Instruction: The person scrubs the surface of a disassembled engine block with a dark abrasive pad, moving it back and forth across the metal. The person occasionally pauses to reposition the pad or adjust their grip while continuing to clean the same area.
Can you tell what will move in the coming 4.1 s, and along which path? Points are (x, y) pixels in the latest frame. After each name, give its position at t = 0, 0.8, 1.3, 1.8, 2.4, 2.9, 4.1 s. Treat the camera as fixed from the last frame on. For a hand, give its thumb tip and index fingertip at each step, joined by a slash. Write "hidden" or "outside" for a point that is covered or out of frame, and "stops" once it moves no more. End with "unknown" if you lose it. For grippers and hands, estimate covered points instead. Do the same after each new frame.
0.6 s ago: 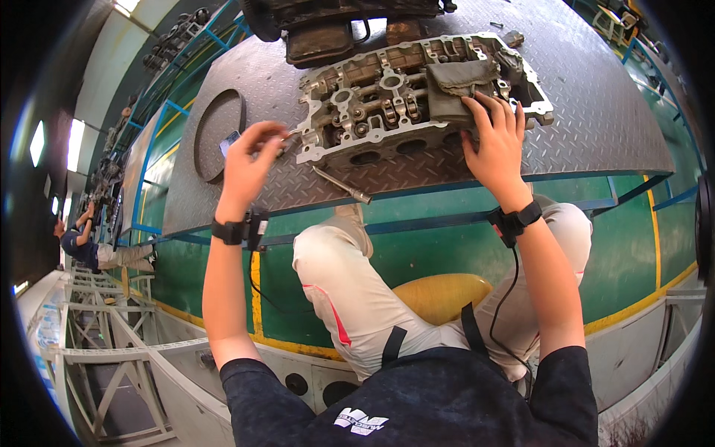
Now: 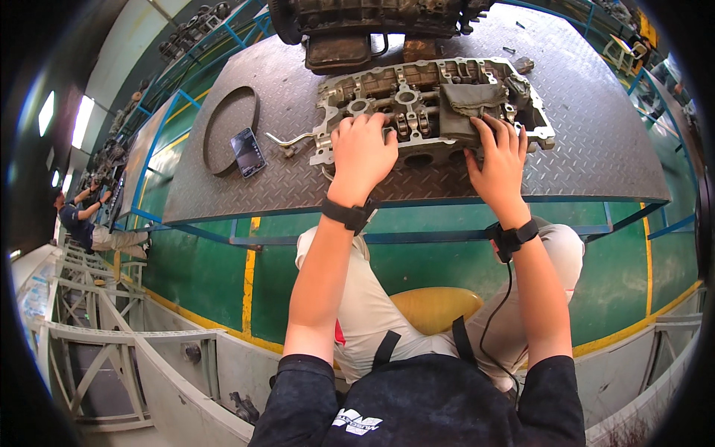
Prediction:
dark abrasive pad: (470, 110) (471, 109) (469, 104) (540, 96) (480, 121) stops
right hand: (471, 150)/(475, 117) (486, 139)/(478, 114) (477, 124)/(469, 104) (566, 107)/(556, 98) (472, 154)/(470, 120) stops

